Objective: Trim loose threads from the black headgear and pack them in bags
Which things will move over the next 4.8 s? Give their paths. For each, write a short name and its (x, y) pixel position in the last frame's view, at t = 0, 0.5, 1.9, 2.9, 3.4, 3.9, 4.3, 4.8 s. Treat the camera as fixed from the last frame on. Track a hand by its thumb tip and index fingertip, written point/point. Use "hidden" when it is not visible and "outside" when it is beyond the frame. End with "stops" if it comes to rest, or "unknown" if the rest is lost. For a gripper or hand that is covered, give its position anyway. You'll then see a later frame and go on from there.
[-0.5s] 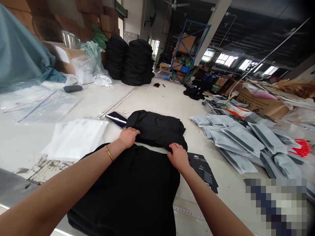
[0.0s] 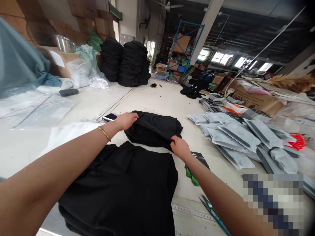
black fabric headgear: (155, 128) (127, 192) (122, 194) (122, 195) (122, 195) (125, 193) (126, 195) (128, 195)
left hand: (137, 118)/(138, 119) (86, 196)/(85, 190) (123, 154)/(123, 151) (122, 155)/(122, 153) (123, 155)/(123, 153) (128, 162)/(128, 156) (135, 164)/(134, 153) (139, 173)/(134, 153)
right hand: (174, 140)/(170, 138) outside (126, 157)/(124, 154) (129, 155)/(132, 152) (140, 154)/(142, 153) (191, 227)/(189, 225) outside/(175, 230) outside

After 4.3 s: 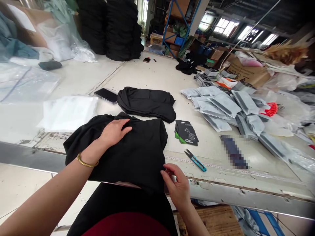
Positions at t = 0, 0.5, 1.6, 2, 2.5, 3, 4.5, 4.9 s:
teal-handled thread snips: (195, 161) (195, 161) (194, 160) (192, 160) (191, 160) (191, 160) (160, 126) (159, 126)
left hand: (131, 128)/(130, 121) (135, 136)/(130, 121) (153, 121)/(154, 119) (151, 123)/(155, 117) (149, 120)/(155, 116) (152, 119)/(151, 120) stops
right hand: (164, 172)/(164, 167) (198, 173)/(187, 172) (193, 162)/(196, 157) (192, 162)/(193, 159) (192, 163)/(192, 159) (192, 163)/(192, 159) (160, 129)/(161, 124) (160, 129)/(162, 124)

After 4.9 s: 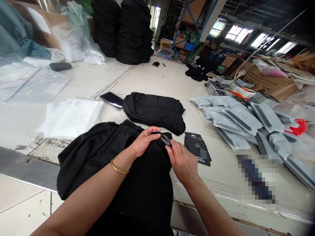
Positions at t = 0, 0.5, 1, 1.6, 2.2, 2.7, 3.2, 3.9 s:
black fabric headgear: (127, 167) (127, 168) (127, 168) (127, 168) (128, 168) (198, 116) (125, 171) (128, 172)
teal-handled thread snips: (168, 142) (168, 144) (214, 173) (216, 184) stops
left hand: (161, 135)/(161, 131) (162, 135)/(160, 131) (160, 134)/(161, 132) (157, 127)/(160, 126) (98, 208)/(113, 185) (93, 87)/(111, 81) (89, 197)/(101, 178) (152, 143)/(151, 130)
right hand: (168, 146)/(171, 140) (168, 147)/(169, 142) (209, 172)/(211, 168) (178, 196)/(178, 185) (174, 202)/(167, 194) (263, 132)/(238, 124) outside/(147, 222) (157, 235)/(149, 204)

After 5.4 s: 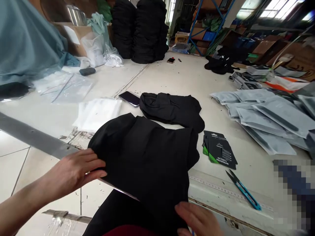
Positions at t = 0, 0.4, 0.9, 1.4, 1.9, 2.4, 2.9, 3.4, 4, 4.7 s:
black fabric headgear: (145, 161) (143, 164) (142, 160) (141, 162) (141, 163) (142, 162) (145, 161) (142, 159) (139, 158) (144, 158)
left hand: (102, 171)/(110, 170) (154, 132)/(154, 124) (147, 124)/(150, 122) (145, 125)/(144, 122) (147, 128)/(149, 124) (148, 128)/(147, 125) (150, 128)/(148, 123) (181, 143)/(180, 132) (186, 150)/(182, 133) (184, 173)/(176, 170)
right hand: (181, 225)/(175, 206) (159, 156)/(159, 144) (161, 155)/(164, 145) (161, 155)/(162, 144) (155, 137)/(159, 128) (189, 140)/(193, 139) (199, 206)/(194, 203) (188, 218)/(186, 208) (183, 218)/(182, 207) outside/(192, 227)

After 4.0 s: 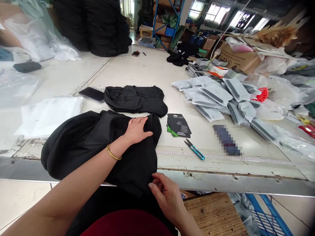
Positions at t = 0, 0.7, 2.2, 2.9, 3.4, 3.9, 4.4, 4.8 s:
teal-handled thread snips: (195, 150) (195, 150) (195, 150) (195, 150) (195, 150) (195, 150) (188, 156) (155, 184)
left hand: (152, 132)/(148, 118) (148, 148)/(142, 148) (129, 153)/(126, 144) (141, 190)/(142, 172) (135, 197)/(140, 179) (135, 193)/(132, 188) (136, 184)/(138, 181) (132, 175)/(135, 177)
right hand: (151, 183)/(151, 176) (152, 193)/(149, 180) (154, 180)/(155, 172) (174, 193)/(164, 185) (146, 177)/(142, 171) (176, 165)/(176, 158) (189, 153)/(187, 151) (150, 186)/(149, 173)

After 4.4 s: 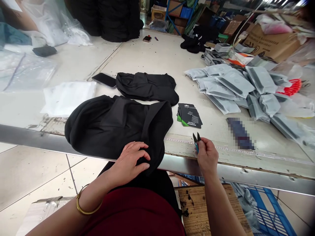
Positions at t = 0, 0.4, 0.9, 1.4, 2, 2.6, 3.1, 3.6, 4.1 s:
teal-handled thread snips: (198, 144) (165, 164) (158, 160) (200, 140) (205, 142) stops
left hand: (146, 164)/(148, 161) (144, 155)/(146, 157) (143, 155)/(145, 157) (143, 155)/(145, 156) (134, 139)/(133, 135) (123, 117)/(117, 111) (119, 119)/(114, 114) (117, 119)/(113, 116) (159, 149)/(161, 139)
right hand: (199, 141)/(197, 140) (161, 166)/(159, 155) (156, 161)/(153, 156) (196, 140)/(198, 136) (175, 133)/(175, 127) (167, 106)/(170, 101) (169, 106)/(169, 106) stops

